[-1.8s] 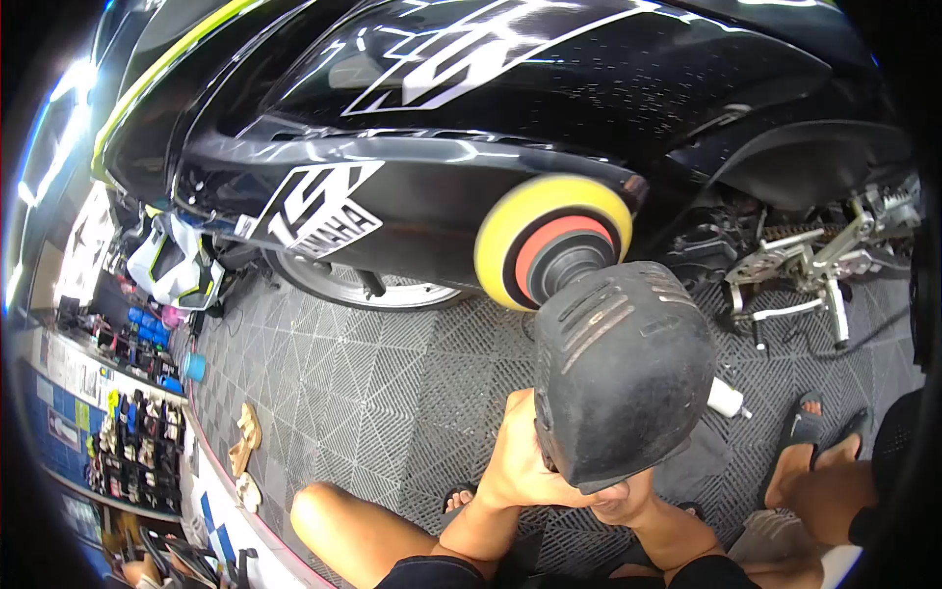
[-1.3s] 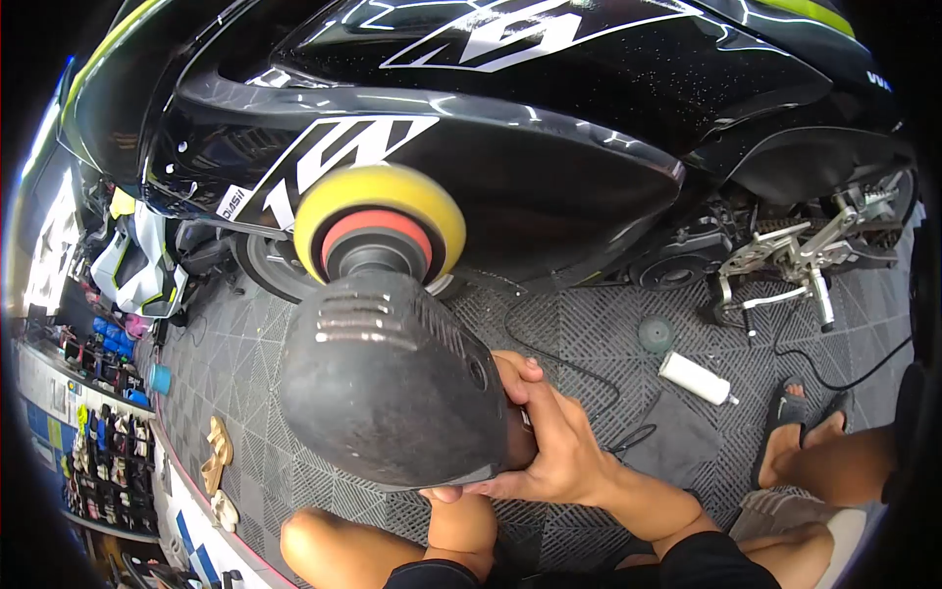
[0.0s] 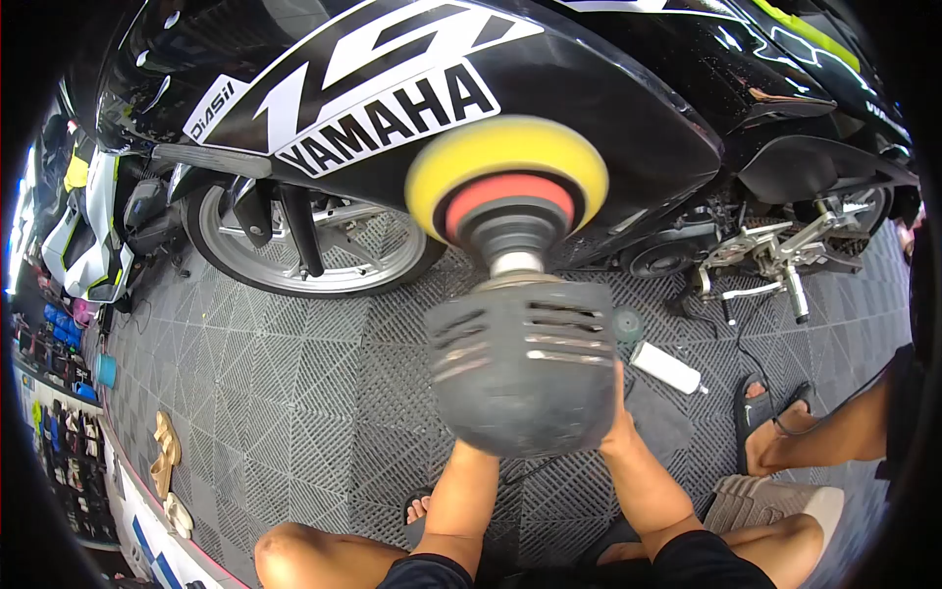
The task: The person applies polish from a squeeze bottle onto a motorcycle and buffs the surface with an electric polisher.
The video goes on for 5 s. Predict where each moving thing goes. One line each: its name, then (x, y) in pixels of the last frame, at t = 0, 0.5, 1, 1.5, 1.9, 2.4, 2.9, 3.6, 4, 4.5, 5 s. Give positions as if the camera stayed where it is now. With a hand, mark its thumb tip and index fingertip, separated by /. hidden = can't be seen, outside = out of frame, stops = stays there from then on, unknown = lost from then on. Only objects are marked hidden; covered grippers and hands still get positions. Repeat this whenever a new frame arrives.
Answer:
black electric polisher with yellow pad: (521, 327) (594, 321) (474, 316) (615, 305) (601, 326) (590, 320) (474, 303) (495, 330) (545, 339) (573, 338) (565, 336)
left hand: (537, 424)/(530, 313) (571, 437)/(561, 333) (533, 433)/(528, 331) (553, 440)/(552, 334) (583, 439)/(577, 335) (551, 430)/(547, 344) (496, 403)/(486, 323) (532, 403)/(525, 318) (583, 416)/(583, 331) (603, 423)/(614, 329) (608, 412)/(644, 316)
right hand: (512, 438)/(565, 315) (534, 438)/(571, 341) (496, 427)/(524, 322) (507, 452)/(558, 339) (548, 429)/(604, 320) (535, 404)/(578, 324) (458, 403)/(502, 304) (518, 430)/(555, 303) (559, 424)/(597, 322) (588, 424)/(609, 326) (626, 439)/(630, 316)

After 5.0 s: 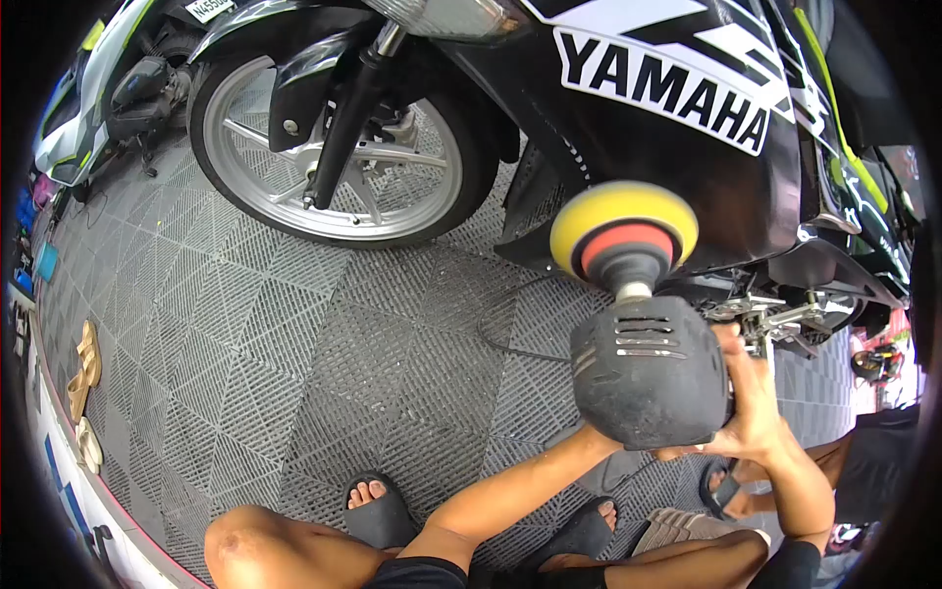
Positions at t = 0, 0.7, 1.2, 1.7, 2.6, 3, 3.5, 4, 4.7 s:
black electric polisher with yellow pad: (645, 346) (640, 308) (634, 356) (637, 363) (679, 356) (701, 341) (703, 320) (698, 357) (677, 367)
left hand: (692, 419)/(722, 344) (717, 414)/(747, 348) (682, 436)/(713, 347) unknown
right hand: (672, 448)/(701, 342) (700, 446)/(752, 303) (662, 436)/(693, 345) (673, 439)/(703, 351) (732, 451)/(759, 329) (735, 442)/(768, 326) (742, 446)/(779, 325) (731, 436)/(766, 329) (705, 420)/(722, 339)

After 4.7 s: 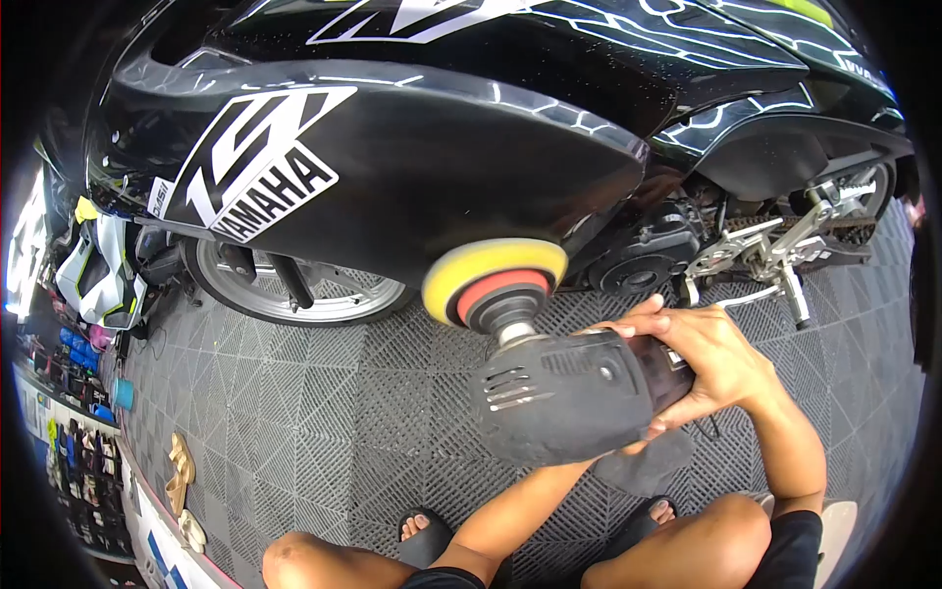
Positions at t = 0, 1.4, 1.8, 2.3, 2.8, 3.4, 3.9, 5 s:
black electric polisher with yellow pad: (556, 380) (526, 379) (522, 375) (580, 378) (514, 375) (505, 373) (506, 367) (490, 373)
left hand: (663, 449)/(635, 330) (606, 432)/(587, 342) (598, 419)/(584, 340) (647, 448)/(640, 341) (587, 428)/(575, 345) (559, 458)/(571, 331) (569, 496)/(569, 362) (520, 451)/(535, 365)
right hand: (643, 429)/(630, 326) (599, 419)/(599, 340) (593, 411)/(592, 337) (643, 437)/(653, 335) (585, 414)/(586, 337) (587, 452)/(594, 343) (579, 470)/(598, 358) (548, 437)/(561, 356)

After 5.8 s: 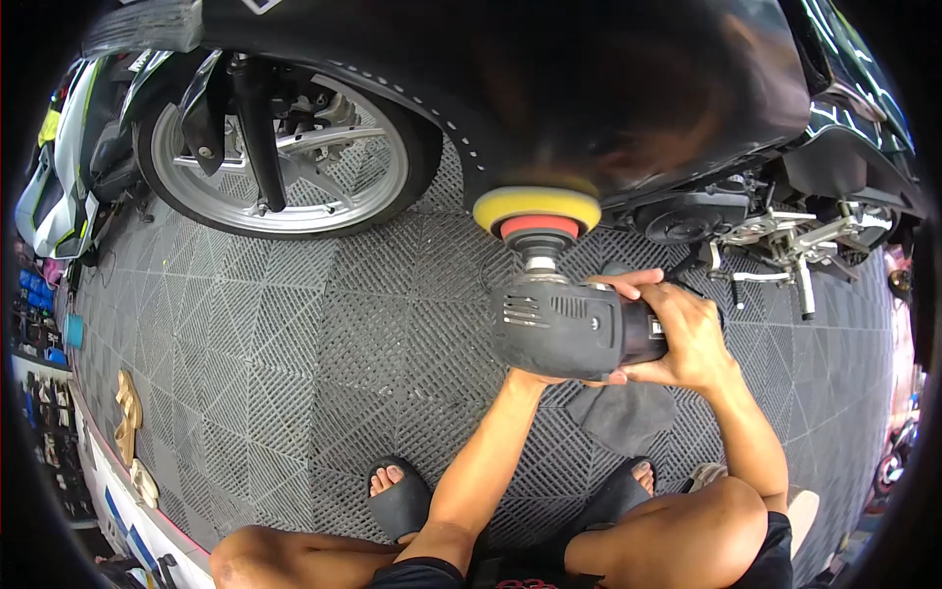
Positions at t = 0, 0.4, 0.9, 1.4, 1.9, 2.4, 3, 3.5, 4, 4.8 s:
black electric polisher with yellow pad: (556, 314) (565, 317) (650, 323) (635, 315) (676, 312) (696, 318) (681, 315) (609, 316) (627, 311) (570, 311)
left hand: (626, 390)/(637, 297) (645, 394)/(655, 294) (720, 411)/(736, 293) (711, 374)/(705, 282) (748, 357)/(738, 264) (756, 344)/(743, 248) (730, 302)/(711, 243) (675, 355)/(651, 271) (686, 346)/(667, 263) (631, 342)/(608, 268)
right hand: (617, 369)/(643, 286) (631, 371)/(657, 285) (694, 391)/(731, 275) (687, 363)/(701, 278) (719, 357)/(730, 265) (727, 349)/(736, 246) (702, 358)/(698, 248) (633, 366)/(613, 272) (641, 370)/(626, 266) (593, 347)/(590, 274)

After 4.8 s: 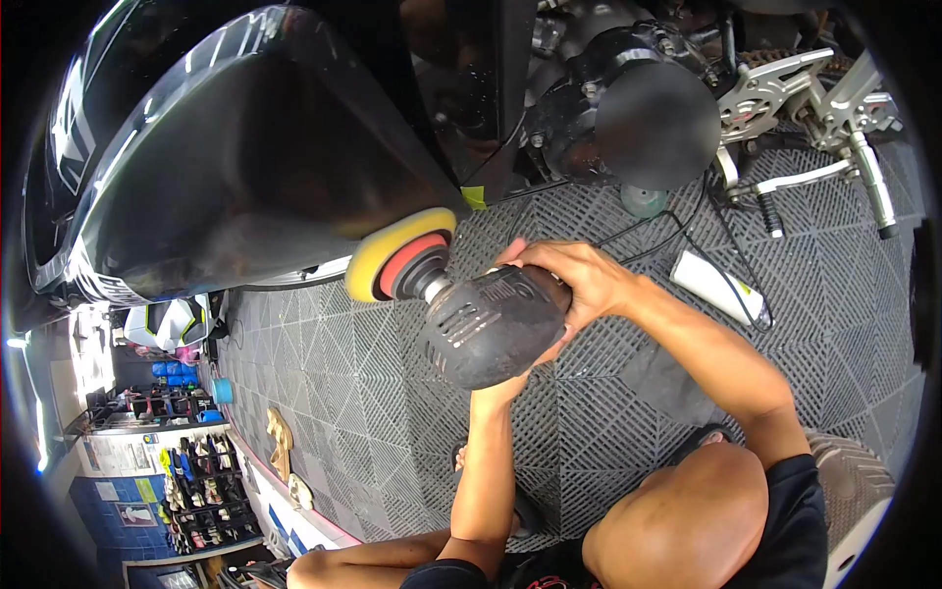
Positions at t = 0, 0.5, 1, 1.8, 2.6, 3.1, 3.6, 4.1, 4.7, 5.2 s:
black electric polisher with yellow pad: (483, 315) (495, 311) (492, 293) (493, 342) (340, 434) (440, 371) (468, 308) (458, 303) (405, 312) (453, 299)
left hand: (569, 334)/(517, 255) (572, 326)/(525, 258) (570, 303)/(526, 250) (571, 360)/(527, 303) (411, 496)/(383, 434) (453, 472)/(441, 403) (447, 399)/(422, 356) (432, 389)/(412, 339) (398, 401)/(388, 336) (444, 387)/(418, 340)
right hand: (549, 337)/(514, 262) (556, 329)/(525, 259) (563, 305)/(527, 254) (559, 368)/(529, 313) (397, 504)/(370, 411) (437, 448)/(442, 400) (443, 362)/(445, 324) (425, 359)/(430, 319) (408, 393)/(420, 331) (428, 370)/(441, 316)

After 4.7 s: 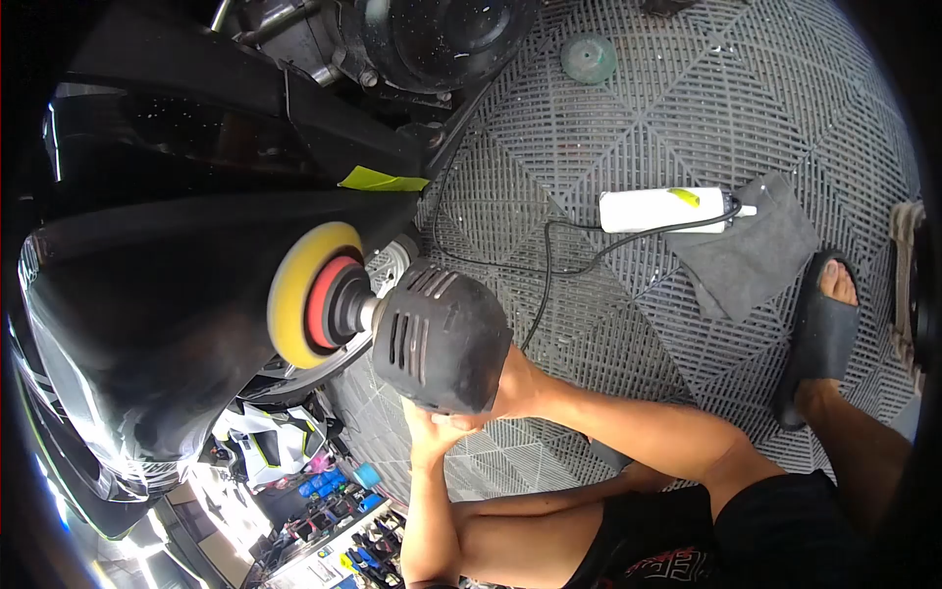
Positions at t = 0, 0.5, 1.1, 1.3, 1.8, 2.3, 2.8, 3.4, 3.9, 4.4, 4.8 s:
black electric polisher with yellow pad: (421, 333) (459, 291) (440, 309) (423, 313) (459, 303) (480, 277) (461, 302) (430, 349) (419, 356) (380, 348) (370, 349)
left hand: (481, 416)/(429, 362) (508, 382)/(456, 351) (494, 400)/(442, 360) (479, 403)/(439, 358) (501, 387)/(452, 352) (509, 363)/(463, 339) (494, 394)/(444, 364) (495, 439)/(448, 359) (533, 455)/(460, 363) (545, 481)/(482, 381) (564, 502)/(468, 384)
right hand: (448, 421)/(427, 349) (467, 381)/(456, 316) (455, 407)/(438, 340) (447, 426)/(432, 353) (469, 386)/(451, 321) (473, 354)/(460, 312) (457, 407)/(444, 330) (440, 485)/(420, 388) (436, 532)/(415, 417) (450, 575)/(401, 436) outside/(398, 453)

